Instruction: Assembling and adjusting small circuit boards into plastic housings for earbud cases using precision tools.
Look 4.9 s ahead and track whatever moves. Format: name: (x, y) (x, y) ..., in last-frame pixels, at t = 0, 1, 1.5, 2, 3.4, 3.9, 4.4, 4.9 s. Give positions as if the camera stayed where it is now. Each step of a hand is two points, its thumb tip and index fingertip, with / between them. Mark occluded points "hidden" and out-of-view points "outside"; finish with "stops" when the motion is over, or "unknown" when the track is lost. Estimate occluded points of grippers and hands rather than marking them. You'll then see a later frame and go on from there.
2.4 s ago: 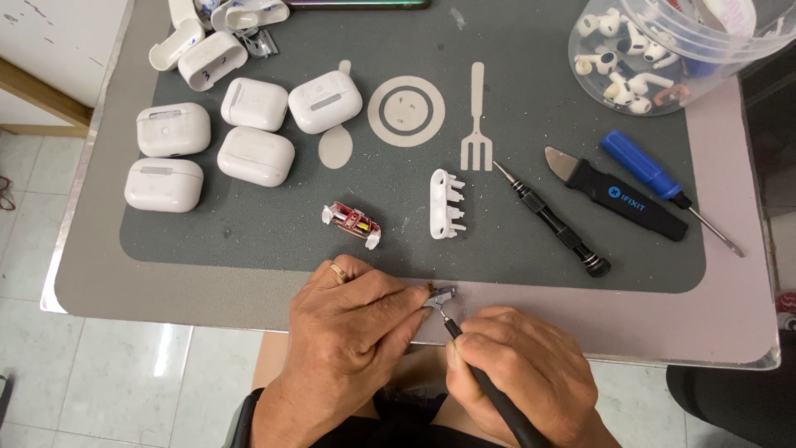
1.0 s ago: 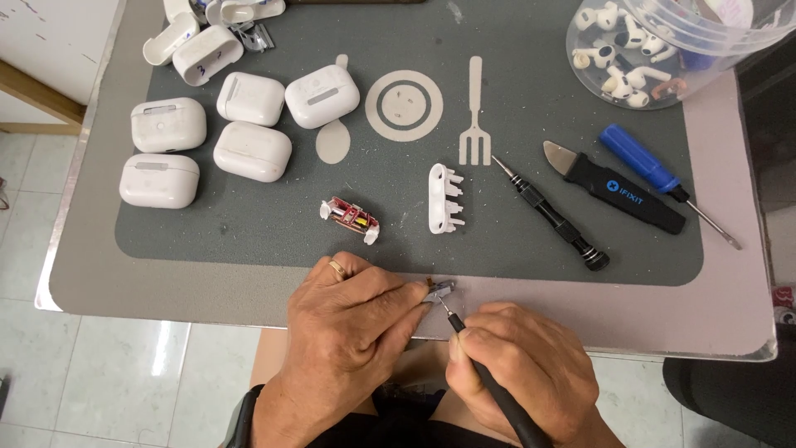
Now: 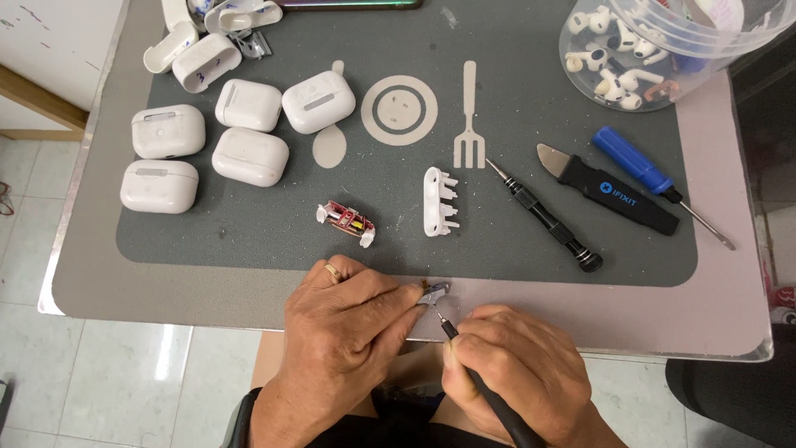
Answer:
black precision screwdriver with blue end: (493, 395) (492, 418) (469, 424) (676, 90) (602, 101) stops
small gray metal part: (433, 294) (257, 399) (247, 388) (315, 292) (319, 281) stops
white pronged plastic housing: (438, 202) (438, 202) (438, 202) (438, 202) (426, 213) (414, 248) (414, 251) (435, 271)
left hand: (424, 298)/(420, 291) (248, 381)/(251, 368) (265, 343)/(274, 330) (317, 286)/(321, 273) (319, 284)/(328, 264) (318, 278)/(327, 261) (327, 283)/(321, 252) (417, 272)/(421, 252)
right hand: (456, 326)/(462, 353) (376, 340)/(390, 332) (351, 353)/(333, 310) (714, 105)/(693, 91) (442, 227)/(444, 211) (433, 255)/(430, 245) (439, 256)/(437, 218) (469, 262)/(434, 248)

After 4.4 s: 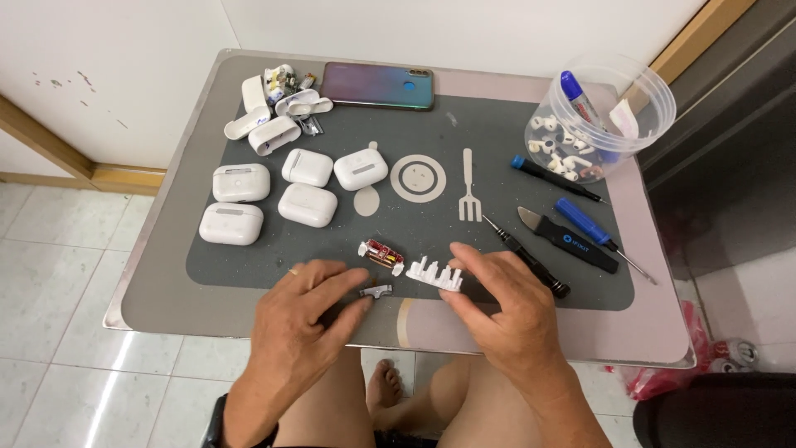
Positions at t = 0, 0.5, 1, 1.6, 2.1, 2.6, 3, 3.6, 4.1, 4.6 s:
small gray metal part: (376, 291) (376, 291) (376, 291) (376, 291) (376, 291) (376, 291) (376, 291) (376, 291) (376, 291) (434, 293)
white pronged plastic housing: (434, 275) (457, 288) (456, 291) (454, 291) (466, 289) (456, 288) (446, 286) (450, 289) (459, 281) (469, 258)
left hand: (366, 299)/(364, 274) (443, 285)/(447, 270) (447, 295)/(443, 283) (449, 298)/(453, 288) (455, 298)/(464, 269) (456, 307)/(449, 265) (470, 304)/(455, 275) (451, 313)/(451, 275) (420, 331)/(404, 293) (446, 299)/(438, 275)
right hand: (451, 281)/(455, 249) (478, 280)/(449, 273) (489, 288)/(458, 273) (465, 308)/(465, 274) (469, 303)/(469, 271) (471, 291)/(465, 263) (463, 290)/(460, 248) (464, 301)/(473, 272) (479, 292)/(479, 265) (481, 265)/(497, 241)

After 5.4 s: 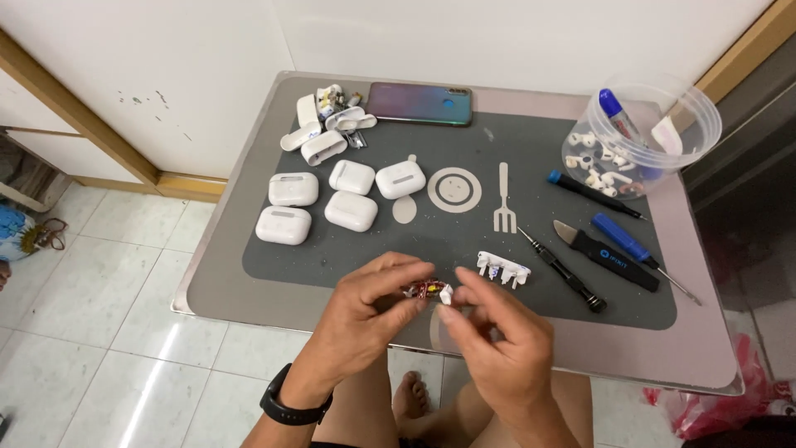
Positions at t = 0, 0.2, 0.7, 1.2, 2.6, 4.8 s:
red circuit board with white ends: (429, 290) (418, 289) (417, 294) (421, 296) (429, 305) (389, 271)
left hand: (424, 302)/(438, 272) (417, 298)/(432, 275) (415, 300)/(432, 280) (423, 308)/(427, 276) (419, 306)/(431, 294) (398, 285)/(393, 249)
right hand: (445, 310)/(462, 275) (439, 304)/(441, 278) (434, 310)/(439, 283) (436, 311)/(444, 286) (432, 321)/(444, 294) unknown

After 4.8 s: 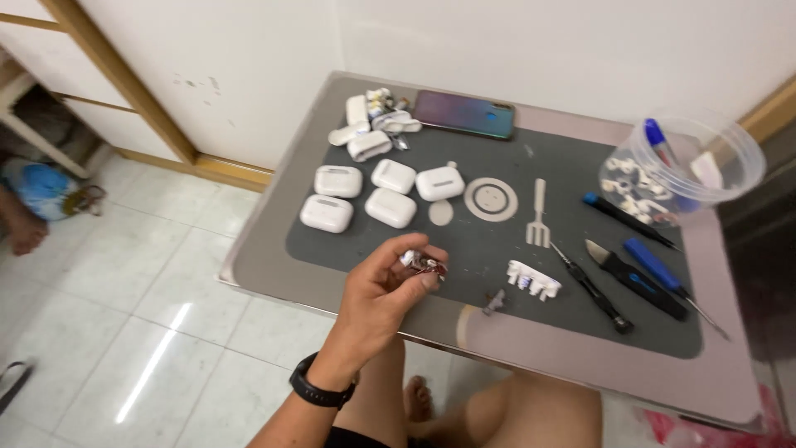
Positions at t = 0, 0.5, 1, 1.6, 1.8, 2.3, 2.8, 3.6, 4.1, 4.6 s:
red circuit board with white ends: (423, 264) (406, 251) (405, 248) (426, 270) (437, 278) (435, 282) stops
left hand: (432, 277)/(430, 244) (400, 253)/(409, 215) (397, 237)/(415, 235) (414, 275)/(437, 258) (432, 297)/(442, 262) (439, 291)/(443, 264) (439, 287)/(442, 264) (440, 286)/(441, 263) stops

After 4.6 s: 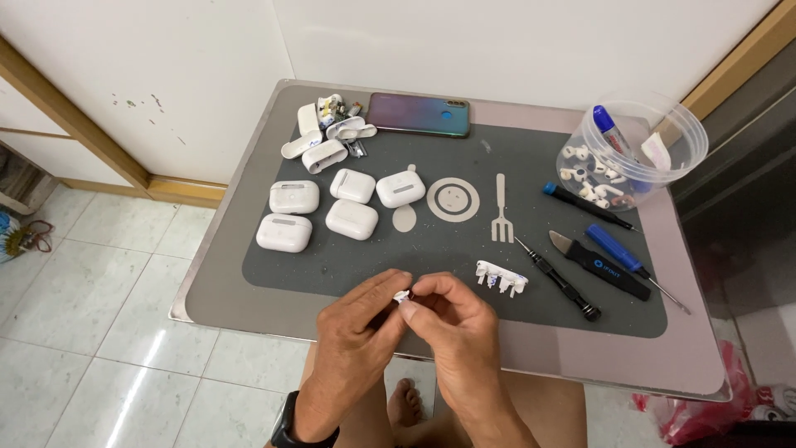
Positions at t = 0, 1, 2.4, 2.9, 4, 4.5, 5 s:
red circuit board with white ends: (403, 296) (399, 293) (399, 289) (390, 284) (384, 288) stops
blue and silver marker: (613, 133) (613, 133) (613, 133) (613, 133) (547, 293) (502, 399) (690, 295)
blue marker cap: (603, 118) (603, 118) (603, 118) (603, 118) (498, 301) (424, 430) (301, 296)
left hand: (410, 303)/(406, 277) (412, 303)/(408, 275) (408, 305)/(403, 295) (395, 300)/(392, 289) (379, 312)/(358, 273) (434, 433)/(424, 432) (320, 312)/(306, 299)
right hand: (408, 307)/(415, 294) (556, 360)/(550, 338) (709, 334)/(707, 310) (713, 295)/(718, 271) unknown

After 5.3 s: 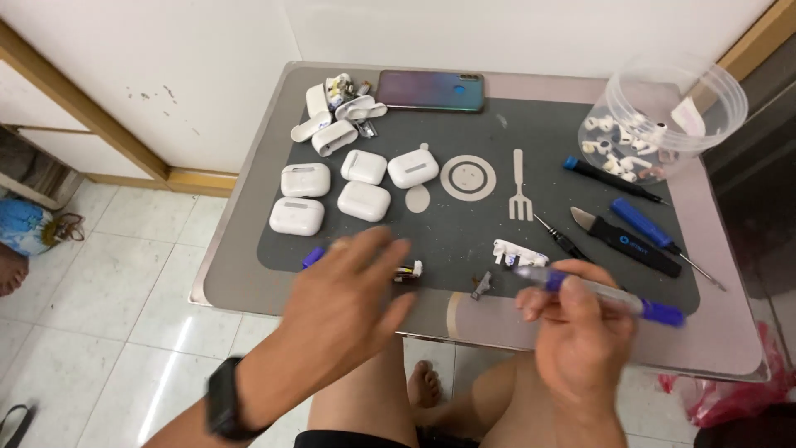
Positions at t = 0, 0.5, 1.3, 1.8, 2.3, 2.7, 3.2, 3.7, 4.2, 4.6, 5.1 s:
red circuit board with white ends: (407, 271) (418, 273) stops
blue and silver marker: (602, 295) (548, 313) (489, 330) (488, 328) (477, 336) (472, 337) (471, 335) (469, 334) (479, 333) (474, 335) (471, 338)
left hand: (406, 291)/(399, 245) (422, 280)/(419, 275) (425, 272)/(426, 256) (431, 278)/(425, 257) (427, 276)/(422, 263) (424, 275)/(423, 264) (428, 274)/(421, 265) (425, 275)/(421, 264) (432, 278)/(422, 263) (427, 277)/(423, 264) (426, 276)/(423, 265)
right hand: (571, 289)/(563, 269) (507, 299)/(507, 290) (463, 323)/(481, 298) (464, 313)/(473, 298) (450, 321)/(463, 302) (448, 315)/(459, 302) (449, 308)/(457, 300) (446, 310)/(456, 301) (449, 310)/(462, 300) (448, 311)/(459, 302) (445, 306)/(452, 300)

